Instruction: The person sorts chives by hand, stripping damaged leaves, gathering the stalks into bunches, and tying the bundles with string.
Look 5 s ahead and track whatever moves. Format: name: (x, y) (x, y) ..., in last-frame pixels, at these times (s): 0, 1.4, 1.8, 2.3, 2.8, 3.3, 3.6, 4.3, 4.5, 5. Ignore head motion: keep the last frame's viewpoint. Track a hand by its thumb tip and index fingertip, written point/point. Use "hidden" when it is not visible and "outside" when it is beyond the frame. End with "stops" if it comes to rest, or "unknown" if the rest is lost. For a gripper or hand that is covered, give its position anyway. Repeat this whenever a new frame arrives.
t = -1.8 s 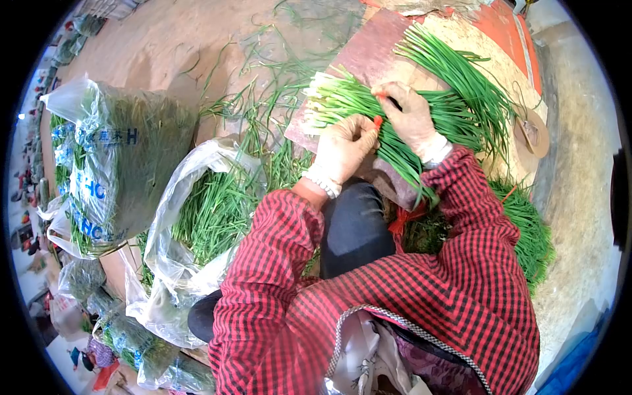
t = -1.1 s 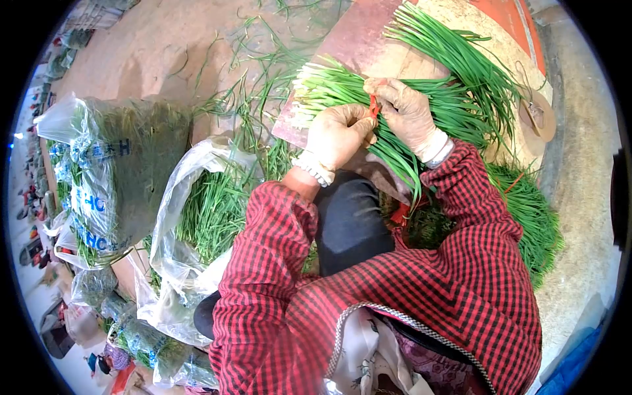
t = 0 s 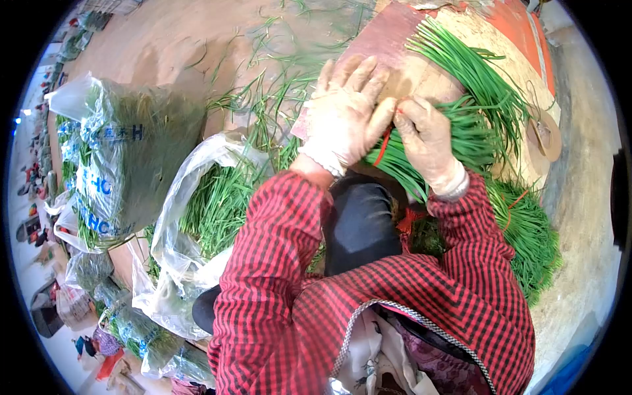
large tied chive bundle: (405, 140) (428, 121) (425, 120) (416, 122) (410, 118) (409, 119) (412, 120) (416, 120) (420, 121) (431, 123)
red string: (384, 143) (397, 134) (396, 133) (392, 128) (390, 128) (390, 128) (391, 127) (391, 124) (392, 126) (399, 115)
left hand: (384, 97)/(383, 83) (362, 123)/(361, 117) (328, 135)/(326, 125) (264, 173)/(258, 170) (229, 161)/(235, 159) (286, 123)/(279, 92) (248, 158)/(242, 142) (242, 217)/(237, 213) (296, 154)/(293, 134) (378, 156)/(373, 95)
right hand: (394, 111)/(397, 110) (411, 128)/(401, 130) (408, 126)/(399, 128) (403, 118)/(394, 120) (401, 119)/(394, 119) (399, 121)/(393, 119) (399, 120)/(393, 120) (400, 115)/(394, 114) (400, 118)/(395, 116) (407, 71)/(404, 78)

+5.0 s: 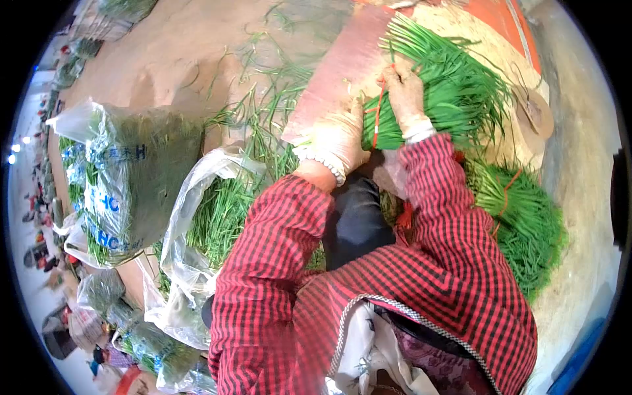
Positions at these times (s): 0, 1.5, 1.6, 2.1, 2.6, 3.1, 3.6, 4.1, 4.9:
large tied chive bundle: (410, 114) (345, 111) (348, 108) (382, 98) (432, 145) (424, 308) (567, 312) (509, 253) (512, 242)
red string: (379, 111) (332, 115) (331, 120) (343, 140) (288, 125) (362, 269) (562, 278) (494, 233) (497, 237)
left hand: (363, 152)/(351, 95) (331, 148)/(311, 127) (327, 149)/(302, 122) (348, 165)/(316, 100) (312, 175)/(316, 154) (336, 277)/(395, 258) (357, 257)/(387, 233) (328, 230)/(335, 207) (293, 205)/(294, 188)
right hand: (381, 69)/(380, 76) (341, 164)/(339, 164) (343, 151)/(340, 139) (360, 144)/(358, 161) (289, 184)/(290, 102) (359, 311)/(370, 219) (556, 276)/(585, 258) (491, 245)/(503, 221) (425, 162)/(424, 162)

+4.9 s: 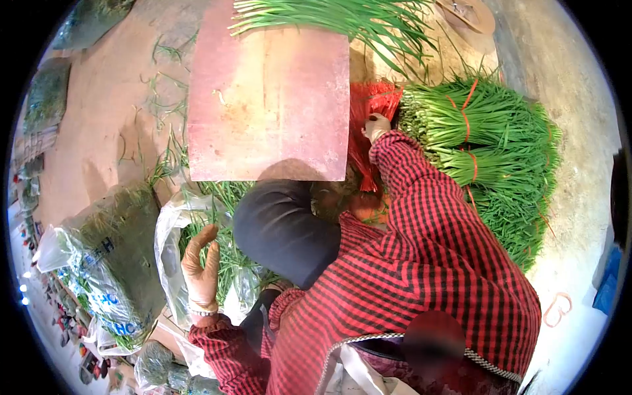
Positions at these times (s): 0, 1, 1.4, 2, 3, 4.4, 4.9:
small chive bunch: (331, 12) (331, 12) (331, 12) outside (228, 293) (218, 281) (225, 279)
red string: hidden hidden (228, 42) (256, 69) (229, 156) stops
left hand: (217, 246)/(211, 229) (383, 190)/(382, 199) (197, 123)/(205, 118) (227, 136)/(225, 123) (154, 294)/(149, 278) (193, 311)/(166, 277) (190, 300)/(180, 296)
right hand: (362, 115)/(362, 115) (362, 164)/(364, 161) (373, 92)/(372, 86) (281, 14)/outside (177, 289)/(171, 247) (243, 281)/(202, 254) (248, 268)/(209, 244)

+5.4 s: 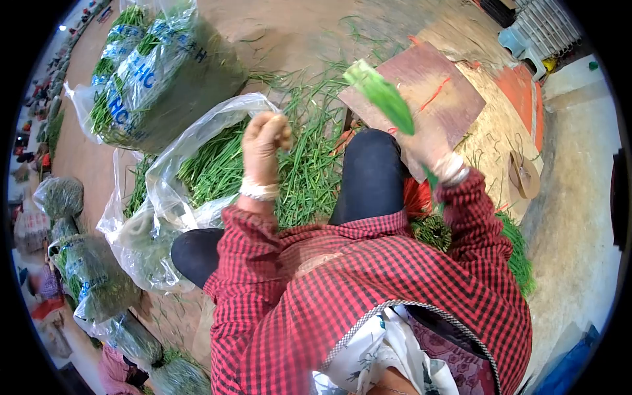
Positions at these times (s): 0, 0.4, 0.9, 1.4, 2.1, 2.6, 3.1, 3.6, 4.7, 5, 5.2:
small chive bunch: (397, 111) (414, 100) (416, 123) stops
thick loose chive bunch: hidden hidden hidden (199, 166) (195, 176) (204, 175) (211, 123) (145, 131) (300, 160) (299, 148) (306, 119)
open clear plastic bag of chives: (207, 166) (207, 166) (207, 166) (202, 179) (207, 186) (214, 188) (206, 180) (213, 175) stops
left hand: (279, 117)/(282, 121) (164, 181)/(168, 180) (199, 200)/(198, 195) (164, 178)/(167, 178) (177, 175)/(180, 174) (173, 185)/(173, 184) (170, 178)/(170, 176) (156, 128)/(150, 108) (337, 141)/(344, 138) (318, 160)/(331, 153) (308, 168)/(329, 167)
right hand: (401, 130)/(403, 100) (417, 117)/(425, 102) (287, 123)/(279, 109) (202, 169)/(202, 159) (207, 179)/(201, 170) (207, 170)/(209, 169) (218, 142)/(214, 134) (123, 134)/(133, 109) (299, 168)/(321, 156) (321, 142)/(332, 130) (335, 99)/(335, 90)

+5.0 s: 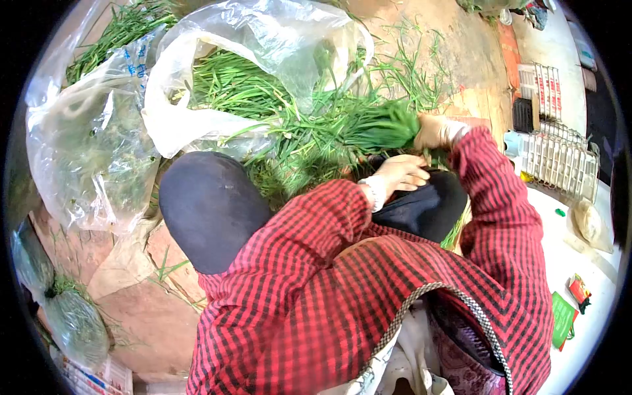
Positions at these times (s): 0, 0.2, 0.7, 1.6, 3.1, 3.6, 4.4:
thick loose chive bunch: (380, 126) (396, 103) (390, 137) (430, 203) (318, 238) (340, 243) (368, 248)
left hand: (419, 167)/(423, 164) (399, 162)/(406, 169) (407, 137)/(418, 147) (368, 317)/(374, 276) (317, 309)/(314, 273) (320, 321)/(317, 282) (344, 322)/(342, 277)
right hand: (418, 147)/(425, 140) (442, 119)/(442, 110) (408, 194)/(415, 170) (536, 168)/(502, 124) (418, 210)/(439, 156) (452, 114)/(446, 109) (462, 120)/(444, 107)

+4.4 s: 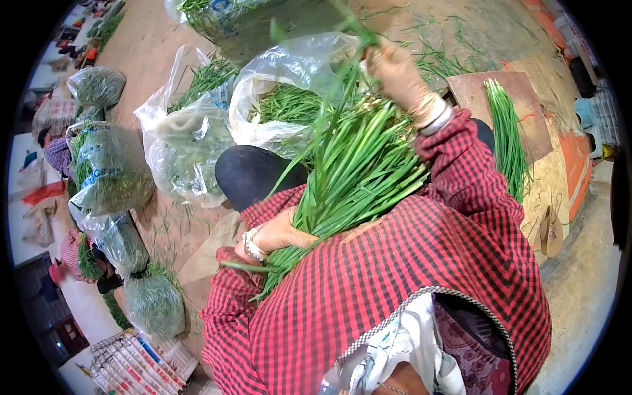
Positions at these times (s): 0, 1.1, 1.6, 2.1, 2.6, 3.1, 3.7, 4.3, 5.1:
thick loose chive bunch: (346, 178) (322, 153) (284, 151) (306, 178) (298, 168) (300, 185) (318, 195) (325, 188) (325, 193)
left hand: (320, 243)/(333, 210) (289, 205)/(286, 160) (235, 201)/(246, 153) (250, 214)/(270, 173) (249, 203)/(261, 167) (251, 208)/(268, 175) (265, 208)/(284, 180) (268, 205)/(286, 180) (268, 207)/(288, 185)
right hand: (363, 51)/(353, 52) (393, 100)/(398, 114) (385, 94)/(401, 77) (331, 138)/(336, 133) (406, 96)/(414, 97) (376, 150)/(377, 143) (338, 155)/(333, 149) (378, 110)/(384, 96) (413, 77)/(416, 75)

